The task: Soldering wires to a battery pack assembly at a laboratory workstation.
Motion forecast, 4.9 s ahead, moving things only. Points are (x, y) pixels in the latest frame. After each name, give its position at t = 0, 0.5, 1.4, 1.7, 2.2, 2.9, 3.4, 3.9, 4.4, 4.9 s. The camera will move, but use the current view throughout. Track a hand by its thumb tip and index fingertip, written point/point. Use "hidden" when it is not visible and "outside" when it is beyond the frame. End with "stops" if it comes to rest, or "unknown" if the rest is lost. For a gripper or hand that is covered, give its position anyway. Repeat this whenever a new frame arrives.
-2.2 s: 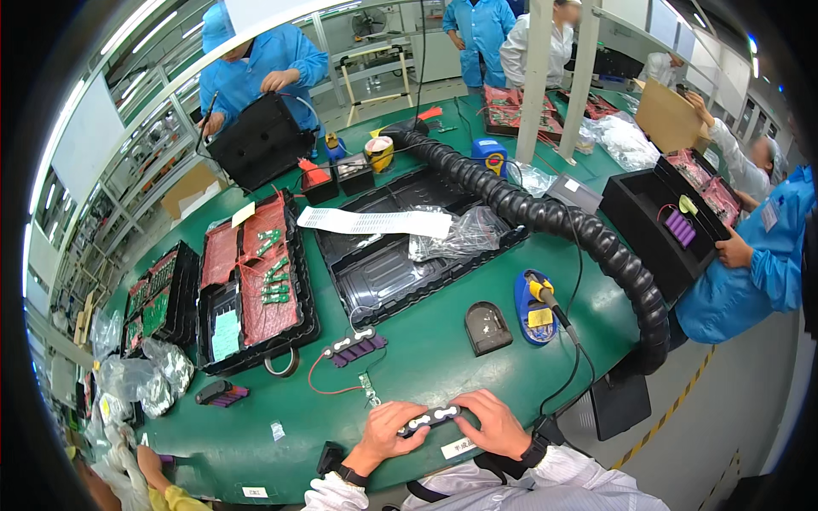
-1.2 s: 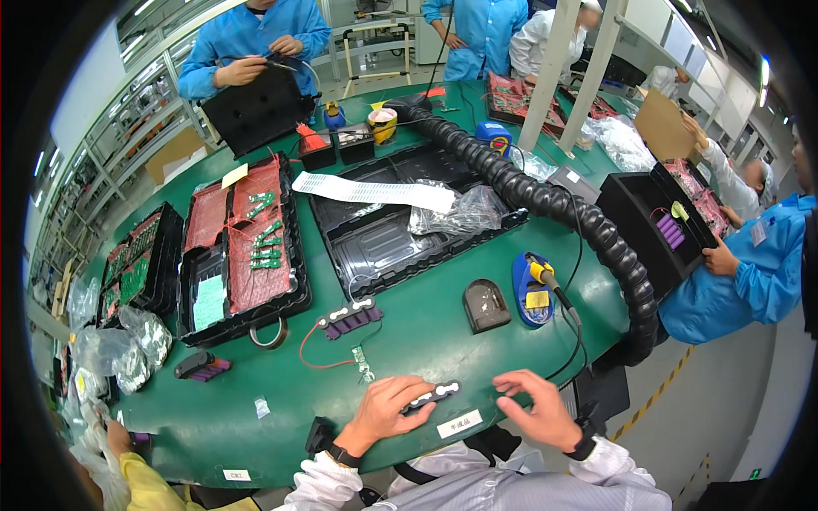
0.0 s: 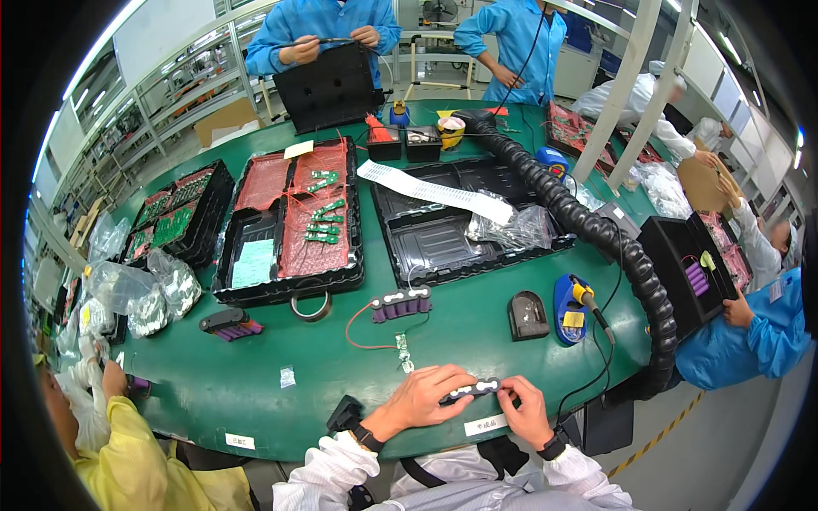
long black cable: (524, 64) (524, 64) (524, 64) (524, 64) (524, 64) (490, 73) (523, 40) (542, 35) (551, 102) (556, 168)
left hand: (468, 398)/(473, 383) (467, 398)/(473, 382) (460, 397)/(467, 381) (461, 398)/(468, 380) (464, 401)/(474, 381) (470, 406)/(480, 383) (462, 401)/(474, 379) (446, 373)/(453, 353) (474, 277)/(474, 246) (511, 234)/(506, 204)
right hand: (501, 393)/(499, 387) (495, 394)/(500, 388) (679, 379)/(663, 383) (703, 140)/(706, 147) (515, 94)/(522, 97) (489, 89)/(486, 95) (527, 58)/(520, 66) (549, 52)/(533, 58) (525, 132)/(510, 146) (526, 188)/(513, 208)

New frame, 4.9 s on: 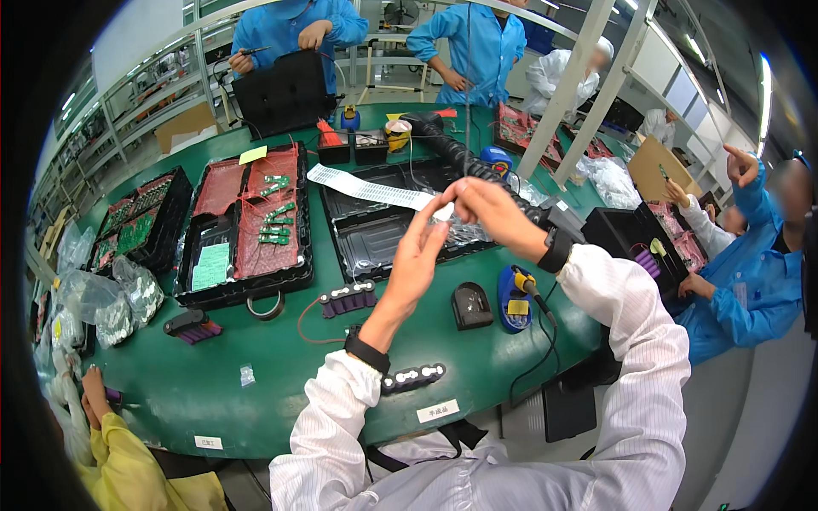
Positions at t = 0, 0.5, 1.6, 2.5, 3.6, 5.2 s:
long black cable: (467, 160) (457, 158) (450, 166) (454, 174) (446, 182) (450, 172)
left hand: (446, 227)/(442, 200) (445, 175)/(459, 172) (434, 204)/(445, 208) (441, 211)/(453, 214) (430, 230)/(442, 232) (434, 256)/(436, 243)
right hand: (459, 183)/(448, 202) (446, 235)/(449, 248) (442, 236)/(445, 254) (445, 235)/(443, 248) (436, 247)/(433, 256) (435, 187)/(430, 200)

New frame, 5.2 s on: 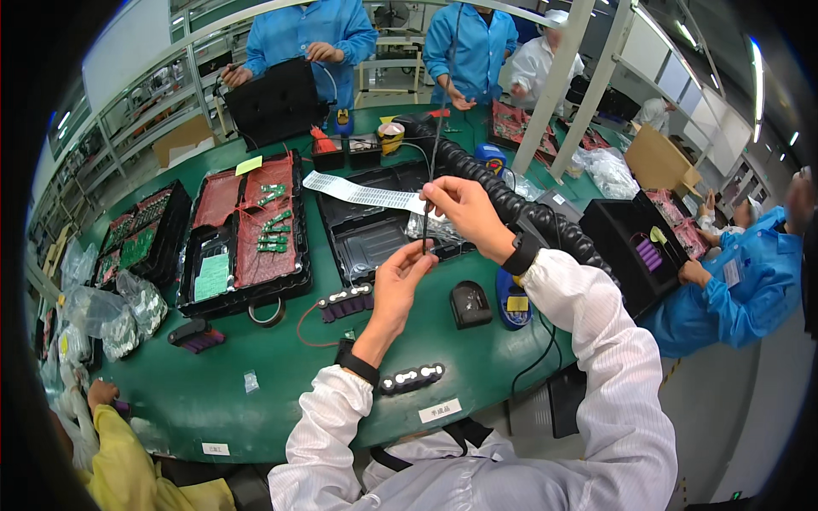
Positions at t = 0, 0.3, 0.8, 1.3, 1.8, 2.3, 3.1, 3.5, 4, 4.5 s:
long black cable: (431, 172) (433, 171) (433, 177) (416, 204) (432, 206) (426, 207) (431, 206) (428, 202) (419, 198) (402, 200)
left hand: (429, 257)/(431, 243) (430, 264)/(429, 247) (423, 258)/(431, 256) (410, 255)/(421, 252) (416, 259)/(429, 256) (414, 257)/(427, 252) (425, 256)/(436, 250) (422, 256)/(433, 253) (418, 256)/(428, 252) (413, 260)/(427, 259)
right hand: (425, 187)/(421, 201) (424, 201)/(425, 213) (424, 206)/(426, 218) (426, 287)/(425, 285) (419, 278)/(419, 277) (421, 277)/(416, 273) (424, 271)/(417, 267) (424, 270)/(418, 265) (420, 271)/(411, 262) (417, 274)/(408, 268)

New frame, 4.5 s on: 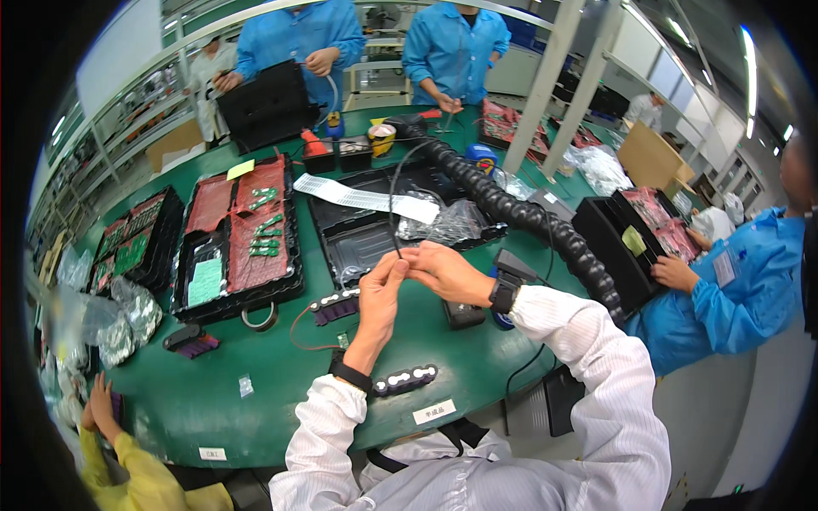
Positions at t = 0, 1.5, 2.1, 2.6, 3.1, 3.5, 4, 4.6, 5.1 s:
long black cable: (391, 202) (371, 192) (367, 201) (427, 205) (394, 213) (359, 214) (344, 245) (338, 250) (334, 245)
right hand: (408, 276)/(399, 269) (401, 281)/(402, 279) (408, 279)/(409, 282) (418, 281)/(417, 282) (421, 280)/(419, 280) (415, 285)/(414, 281) (417, 283)/(415, 286) (421, 275)/(429, 275) (423, 269)/(426, 272)

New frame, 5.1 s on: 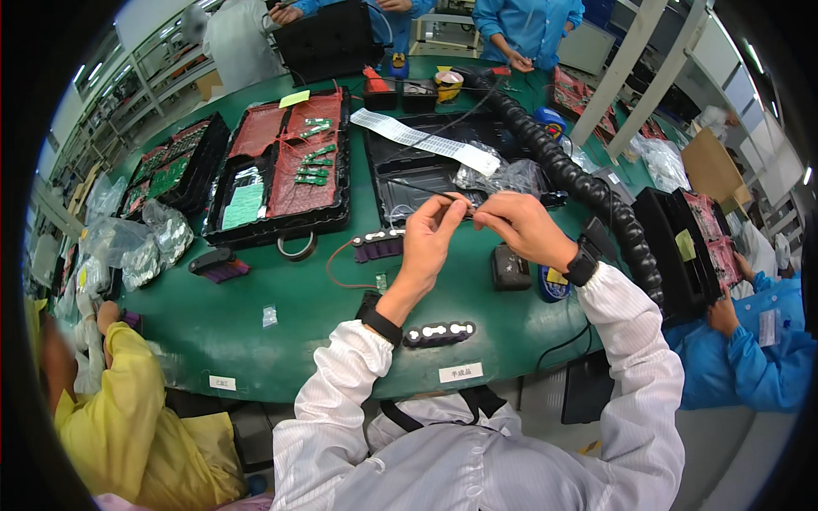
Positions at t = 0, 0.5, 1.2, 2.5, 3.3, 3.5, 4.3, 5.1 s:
long black cable: (390, 179) (392, 186) (392, 203) (385, 219) (384, 226) (392, 233) (402, 252) (401, 267)
left hand: (462, 206)/(469, 205) (466, 207)/(472, 206) (474, 215)/(484, 214) (477, 236)/(483, 235) (488, 257)/(496, 255) (490, 257)/(495, 255) (486, 261)/(494, 257) (487, 268)/(494, 259)
right hand: (481, 220)/(483, 224) (490, 218)/(489, 223) (493, 236)/(497, 240) (486, 250)/(495, 254) (501, 269)/(494, 275) (501, 273)/(496, 282) (504, 270)/(505, 271) (498, 275)/(512, 273)

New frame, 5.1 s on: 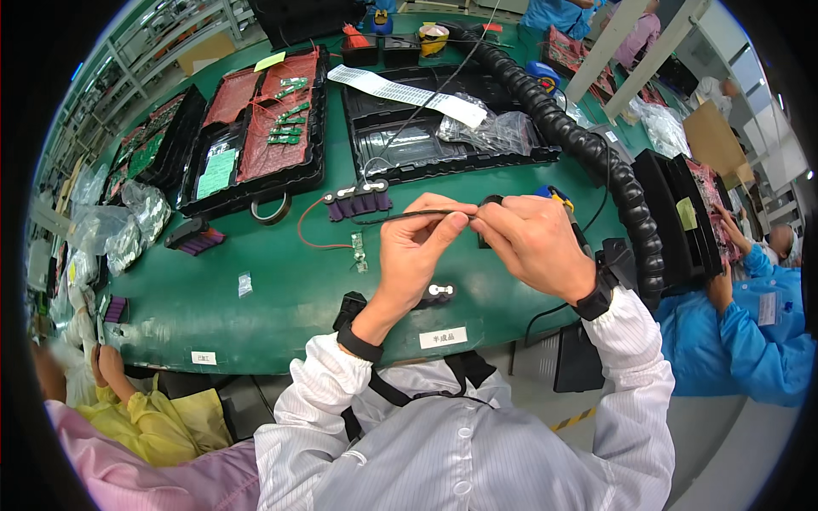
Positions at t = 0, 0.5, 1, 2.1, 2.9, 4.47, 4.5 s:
long black cable: (368, 222) (385, 215) (388, 210) (394, 229) (372, 229) (378, 234) (378, 233)
left hand: (465, 222)/(474, 212) (438, 215)/(442, 214) (429, 216)/(435, 215) (462, 244)/(469, 240) (455, 272)/(468, 250) (438, 275)/(457, 257) (438, 275)/(457, 256)
right hand: (478, 230)/(495, 228) (468, 231)/(480, 225) (479, 239)/(483, 228) (487, 255)/(493, 247) (486, 271)/(495, 262) (478, 280)/(475, 273) (477, 280)/(474, 272)

